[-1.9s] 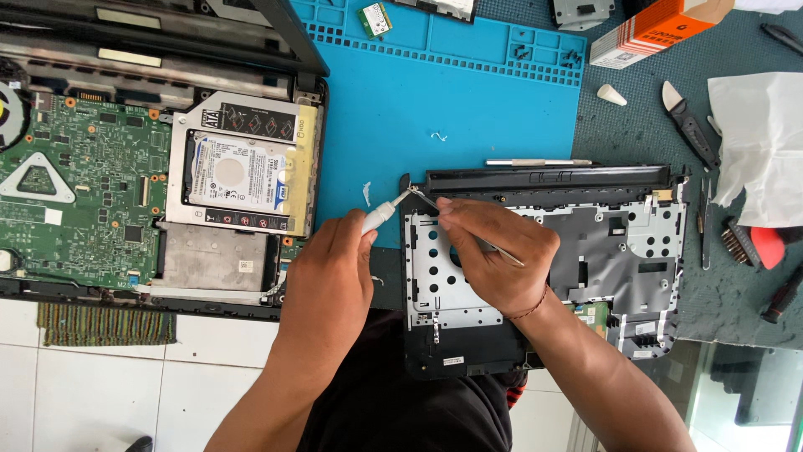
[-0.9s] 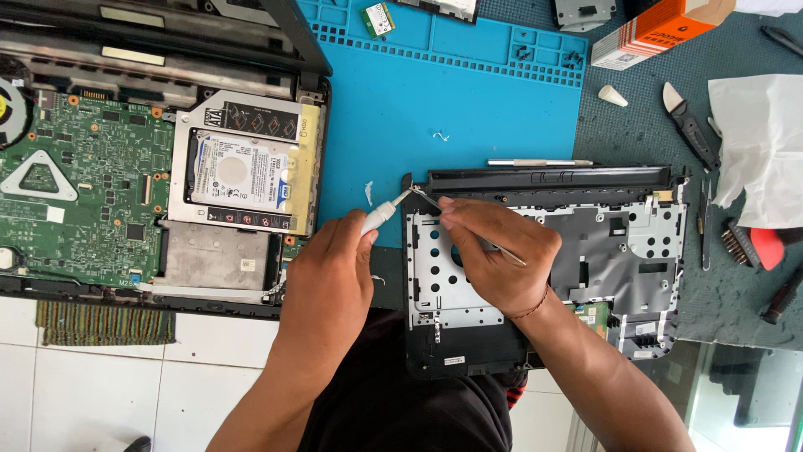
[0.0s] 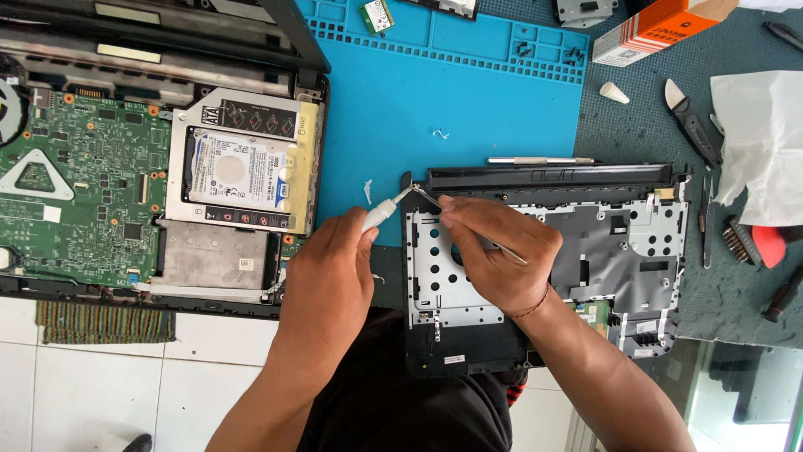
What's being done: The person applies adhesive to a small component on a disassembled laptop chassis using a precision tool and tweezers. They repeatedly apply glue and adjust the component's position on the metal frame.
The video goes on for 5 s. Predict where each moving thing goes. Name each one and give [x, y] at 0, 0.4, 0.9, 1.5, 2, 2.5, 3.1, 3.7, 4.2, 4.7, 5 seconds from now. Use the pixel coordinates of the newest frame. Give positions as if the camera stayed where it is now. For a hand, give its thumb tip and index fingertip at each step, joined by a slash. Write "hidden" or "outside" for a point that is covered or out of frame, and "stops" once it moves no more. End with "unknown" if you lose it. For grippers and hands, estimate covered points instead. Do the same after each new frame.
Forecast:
small white glue bottle: [379, 213] [369, 213] [377, 193] [377, 168] stops
silver tweezers: [477, 231] [477, 230] [485, 212] [485, 213] [485, 215] [487, 212] [489, 202] [491, 204] [490, 206] [487, 213] [491, 201]
left hand: [373, 231]/[367, 213] [365, 231]/[358, 214] [381, 197]/[372, 179] [383, 177]/[356, 148] [380, 181]/[358, 153] [411, 222]/[410, 201] [415, 223]/[411, 196] [416, 223]/[407, 194] [416, 222]/[413, 192] stops
right hand: [446, 215]/[443, 213] [445, 216]/[444, 214] [451, 206]/[454, 202] [448, 205]/[453, 196] [451, 207]/[455, 198] [453, 202]/[456, 193] [458, 195]/[459, 187] [459, 195]/[460, 187] [460, 198]/[463, 188] [456, 204]/[458, 196] [463, 198]/[464, 187]

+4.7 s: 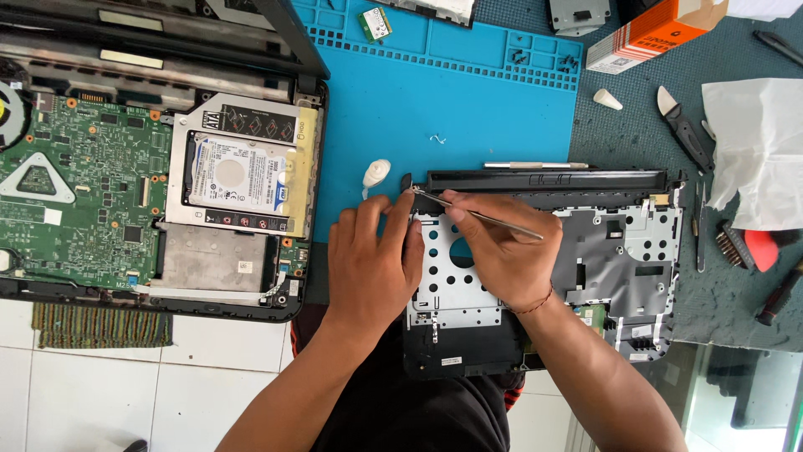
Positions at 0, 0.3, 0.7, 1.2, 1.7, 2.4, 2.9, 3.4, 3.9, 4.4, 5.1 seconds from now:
silver tweezers: [483, 217] [487, 205] [488, 206] [544, 189] [530, 120] stops
silver precision craft knife: [537, 164] [537, 164] [537, 164] [537, 164] [537, 164] [537, 164] [542, 163] [547, 165] [551, 173] [525, 181] [527, 180]
left hand: [415, 225]/[412, 196] [414, 225]/[409, 193] [416, 224]/[411, 194] [415, 225]/[412, 193] [417, 226]/[417, 193] [420, 228]/[406, 196] [420, 228]/[415, 202] [423, 230]/[413, 204] [420, 234]/[413, 203] [420, 235]/[413, 209] [419, 234]/[427, 208]
right hand: [453, 208]/[455, 200] [460, 202]/[461, 192] [464, 202]/[465, 192] [541, 177]/[532, 173] [542, 130]/[529, 95] [544, 164]/[534, 167] [537, 170]/[530, 167] [525, 171]/[515, 170] [517, 175]/[510, 166] [506, 160]/[511, 155] [498, 177]/[495, 178]

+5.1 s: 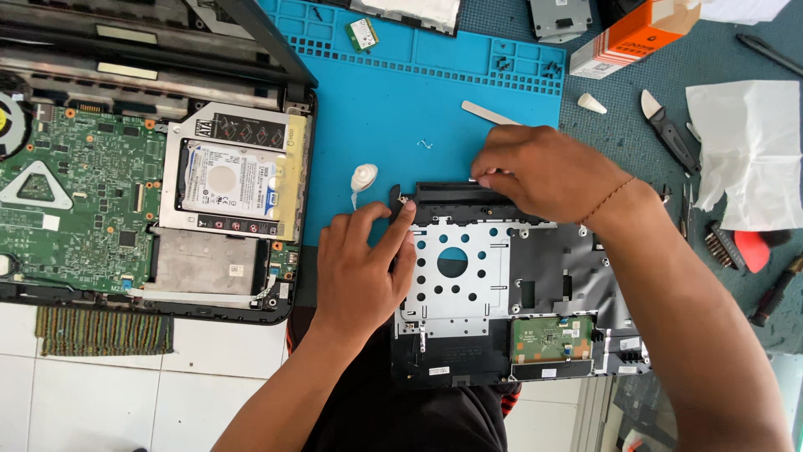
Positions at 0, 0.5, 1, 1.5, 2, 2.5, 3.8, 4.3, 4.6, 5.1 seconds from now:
silver precision craft knife: [494, 177] [507, 182] [520, 187] [527, 134] [521, 138] [538, 130] [469, 207] [463, 208] [465, 205] [474, 217]
left hand: [407, 236]/[414, 210] [410, 235]/[414, 216] [405, 247]/[409, 229] [444, 262]/[436, 238] [413, 243]/[411, 228] [414, 235]/[404, 214] [397, 247]/[400, 251] [398, 252]/[399, 258] [400, 248]/[403, 254] [403, 255]/[406, 255]
right hand: [485, 180]/[482, 180] [491, 180]/[467, 181] [530, 184]/[496, 172] [541, 158]/[543, 152] [511, 130]/[515, 141] [546, 120]/[574, 65] [438, 235]/[429, 222] [430, 239]/[418, 225] [430, 233]/[425, 224] [433, 242]/[428, 237]

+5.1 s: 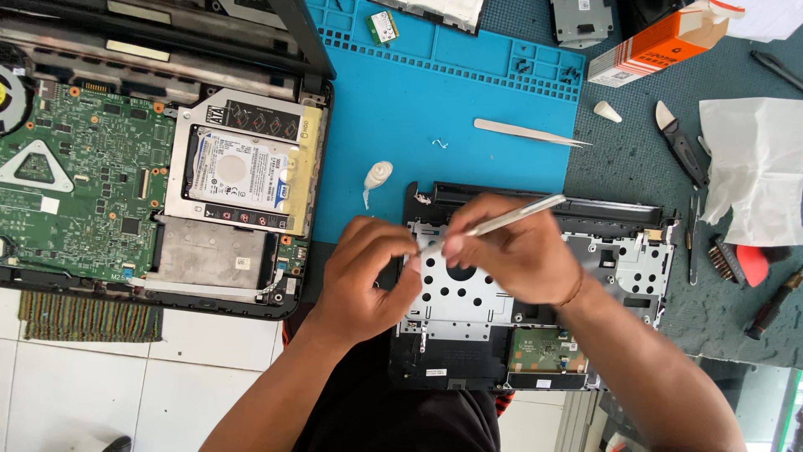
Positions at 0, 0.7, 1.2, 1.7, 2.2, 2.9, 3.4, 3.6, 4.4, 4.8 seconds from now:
silver precision craft knife: [497, 222] [510, 168] stops
left hand: [417, 256]/[420, 256] [428, 235]/[416, 215] stops
right hand: [449, 244]/[444, 239] [453, 190]/[452, 188] [451, 186]/[448, 184] [453, 186]/[450, 186] [452, 188]/[451, 188] [454, 187]/[449, 186] [449, 188]/[449, 189] stops

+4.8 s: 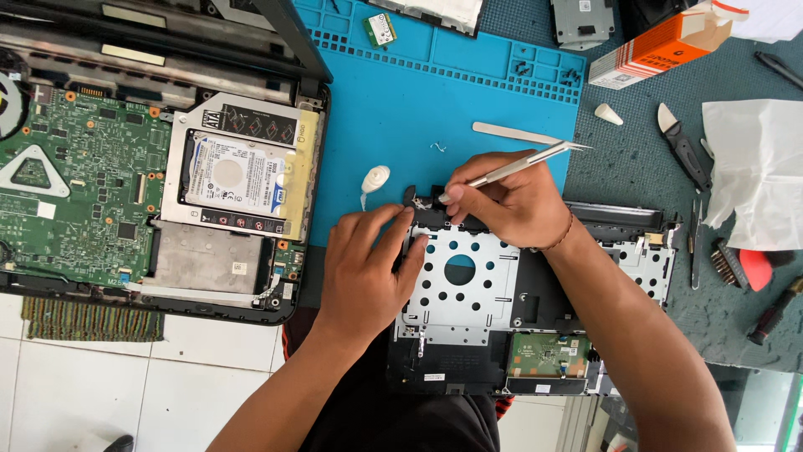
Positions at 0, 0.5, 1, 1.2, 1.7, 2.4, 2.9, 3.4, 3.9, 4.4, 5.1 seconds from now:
silver precision craft knife: [504, 171] [526, 155] [525, 147] [524, 154] [441, 208] [519, 142] [517, 175] [505, 191] [504, 186] [511, 180] [493, 171]
left hand: [424, 239]/[413, 213] [421, 215]/[421, 200] [426, 223]/[426, 215] [416, 241]/[403, 244] [391, 253]/[377, 245] [430, 213]/[410, 205] [407, 214]/[413, 209] [410, 214]/[415, 202] [410, 213]/[416, 205] stops
right hand: [451, 192]/[450, 196] [472, 175]/[470, 184] [475, 163]/[471, 176] [475, 171]/[468, 187] [434, 213]/[441, 203] [497, 157]/[492, 143] [462, 186]/[447, 194] [454, 195]/[445, 193] [450, 189]/[441, 194] [453, 186]/[449, 194] [450, 190]/[443, 193]

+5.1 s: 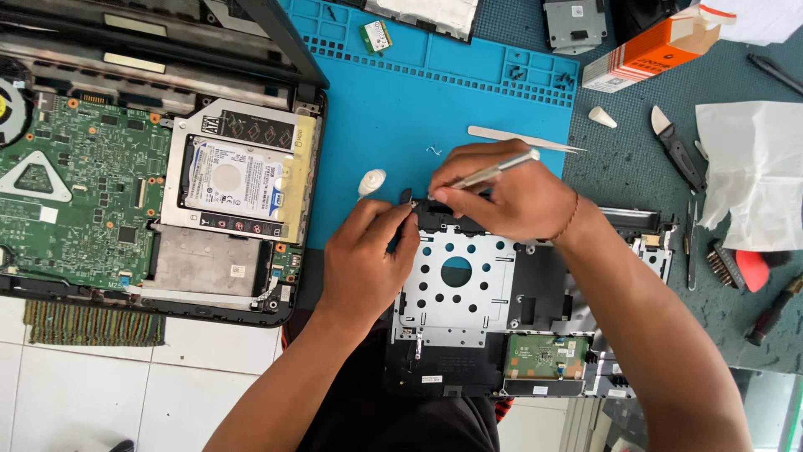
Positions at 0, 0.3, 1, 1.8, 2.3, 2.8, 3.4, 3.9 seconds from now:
silver precision craft knife: [487, 173] [496, 163] [461, 279] [439, 287] [437, 287] [430, 291] stops
right hand: [444, 193]/[437, 196] [450, 188]/[444, 192] [428, 236]/[430, 240] [421, 233]/[424, 245] [419, 233]/[422, 247] [418, 237]/[418, 253] [421, 233]/[422, 251] [417, 237]/[420, 258]

